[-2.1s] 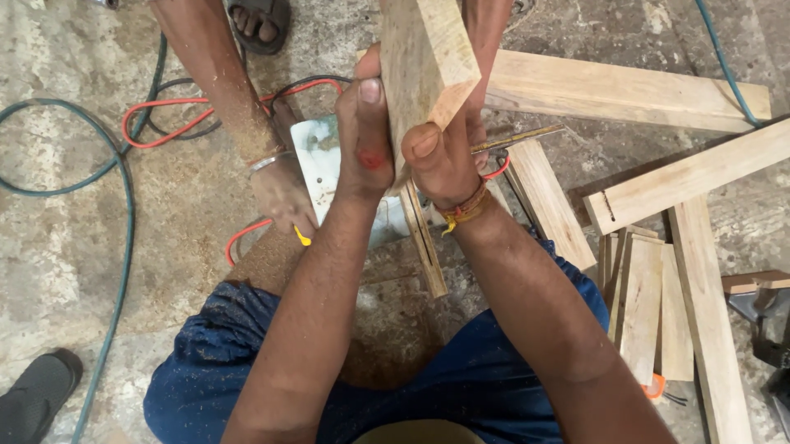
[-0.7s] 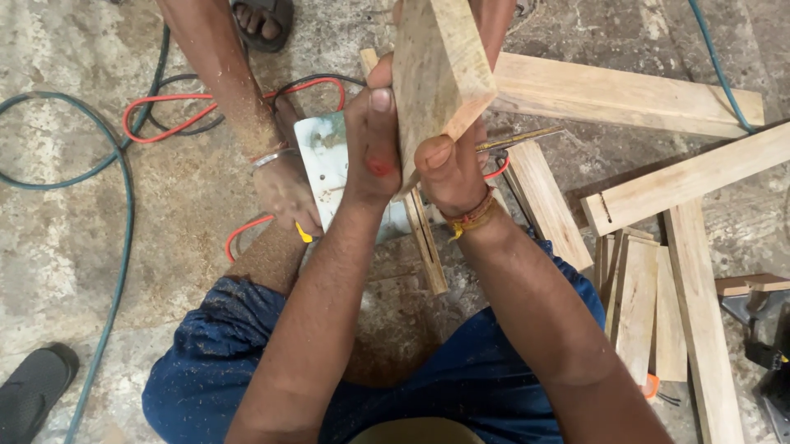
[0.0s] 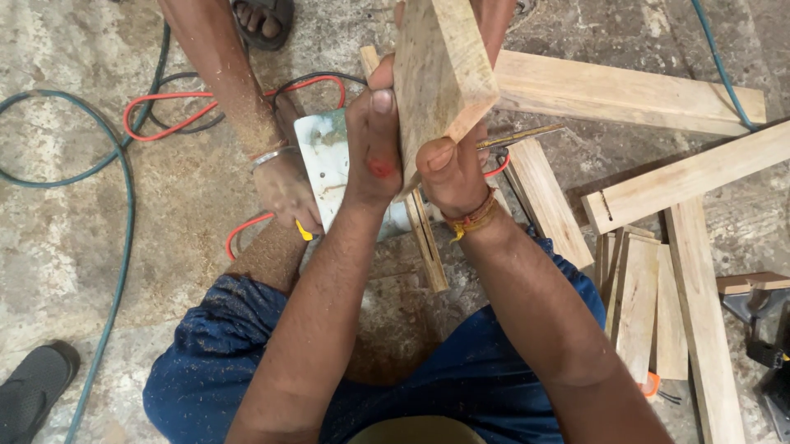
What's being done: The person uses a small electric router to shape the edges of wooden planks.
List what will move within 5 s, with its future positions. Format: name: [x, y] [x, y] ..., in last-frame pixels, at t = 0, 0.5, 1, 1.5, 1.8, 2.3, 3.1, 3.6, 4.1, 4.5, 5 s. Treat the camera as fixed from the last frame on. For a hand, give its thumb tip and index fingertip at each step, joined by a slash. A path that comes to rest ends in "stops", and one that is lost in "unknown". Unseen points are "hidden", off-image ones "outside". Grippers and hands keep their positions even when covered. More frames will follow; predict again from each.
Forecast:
short wooden plank with routed end: [441, 84] [439, 85] [443, 83] [441, 84] [443, 85] [445, 88] [447, 95] [537, 176] outside outside outside
left hand: [376, 96]/[423, 65] [376, 98]/[423, 69] [379, 99]/[425, 68] [375, 101]/[424, 71] [377, 102]/[421, 65] [378, 103]/[423, 69] [382, 113]/[430, 80] [435, 158]/[461, 123] outside outside [365, 1]/outside
right hand: [429, 147]/[457, 78] [424, 155]/[454, 81] [439, 165]/[449, 70] [429, 156]/[455, 88] [435, 159]/[457, 93] [428, 160]/[458, 105] [435, 164]/[464, 107] [515, 251]/[497, 78] [373, 20]/outside [377, 10]/outside [375, 16]/outside

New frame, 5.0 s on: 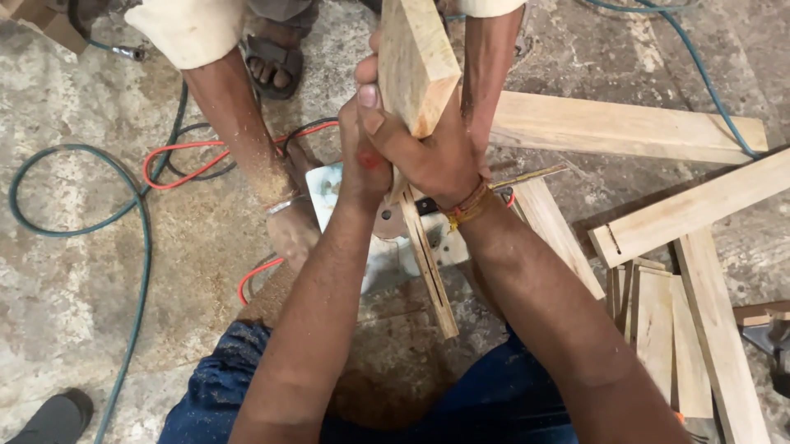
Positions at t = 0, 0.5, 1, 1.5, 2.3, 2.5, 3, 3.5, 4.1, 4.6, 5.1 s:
short wooden plank with routed end: [413, 72] [420, 86] [424, 97] [426, 106] [443, 124] [451, 141] [646, 347] [617, 357] [615, 365] [617, 370] [609, 351]
left hand: [360, 95]/[406, 73] [365, 109]/[413, 88] [364, 116]/[412, 87] [367, 127]/[415, 96] [384, 144]/[434, 124] [389, 161]/[438, 132] [369, 317]/[379, 298] [457, 367]/[447, 356] [443, 371]/[441, 375] [395, 392]/[389, 393] [458, 399]/[448, 399]
right hand: [369, 107]/[386, 39] [370, 119]/[386, 65] [381, 138]/[393, 85] [385, 156]/[400, 90] [397, 180]/[415, 110] [406, 201]/[423, 125] [715, 381]/[674, 295] [725, 373]/[675, 297] [712, 384]/[653, 305] [746, 423]/[704, 327] [730, 366]/[674, 291]

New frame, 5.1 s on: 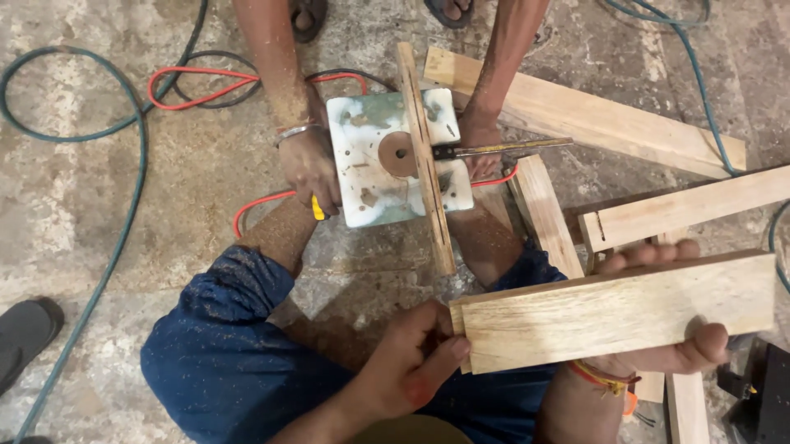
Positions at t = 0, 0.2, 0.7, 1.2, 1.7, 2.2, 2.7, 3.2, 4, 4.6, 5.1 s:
short wooden plank with routed end: [614, 311] [597, 296] [556, 297] [553, 302] [568, 304] [576, 313] [593, 195] [472, 13] outside [479, 7] [488, 19]
left hand: [463, 345]/[452, 346] [456, 346]/[444, 332] [414, 348]/[424, 327] [424, 343]/[412, 336] [418, 319]/[426, 302] [408, 331]/[405, 337] [414, 364]/[396, 365] [382, 229]/[379, 208] [433, 4]/outside [429, 0]/[474, 1] [441, 15]/[478, 21]
right hand: [720, 334]/[677, 264] [695, 292]/[619, 263] [678, 284]/[613, 240] [659, 299]/[604, 239] [656, 310]/[630, 247] [652, 336]/[628, 244] [694, 262]/[745, 124] [452, 37]/outside [434, 22]/outside [436, 13]/outside [439, 25]/outside

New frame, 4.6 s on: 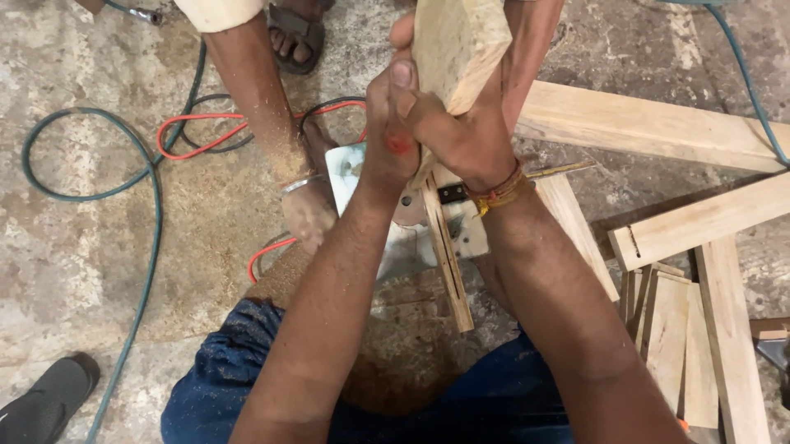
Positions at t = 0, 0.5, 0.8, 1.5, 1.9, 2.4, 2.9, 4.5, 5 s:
short wooden plank with routed end: [454, 62] [466, 76] [470, 79] [458, 100] [474, 117] [508, 241] [664, 368] [470, 332] [422, 402]
left hand: [395, 66]/[451, 47] [409, 81]/[458, 70] [413, 90]/[461, 78] [397, 120]/[453, 94] [409, 141]/[462, 125] [457, 232]/[480, 190] [432, 348]/[450, 336] [421, 359]/[420, 292] [389, 307]/[398, 286]
right hand: [405, 75]/[408, 38] [410, 89]/[418, 54] [415, 100]/[430, 52] [423, 131]/[442, 53] [422, 161]/[440, 92] [448, 298]/[471, 202] [754, 406]/[753, 319] [505, 299]/[484, 289] unknown

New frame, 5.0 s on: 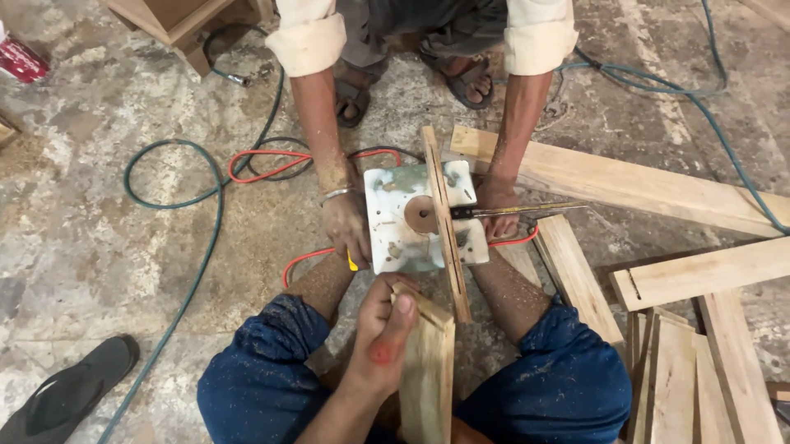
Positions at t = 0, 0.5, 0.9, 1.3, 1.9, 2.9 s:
short wooden plank with routed end: [427, 376] [459, 379] [699, 296] [677, 335] [677, 384] [687, 375]
short pale wooden plank: [580, 279] [580, 279] [580, 279] [580, 279] [580, 279] [623, 274]
left hand: [406, 300]/[415, 292] [419, 296]/[428, 285] [394, 338]/[399, 345] unknown

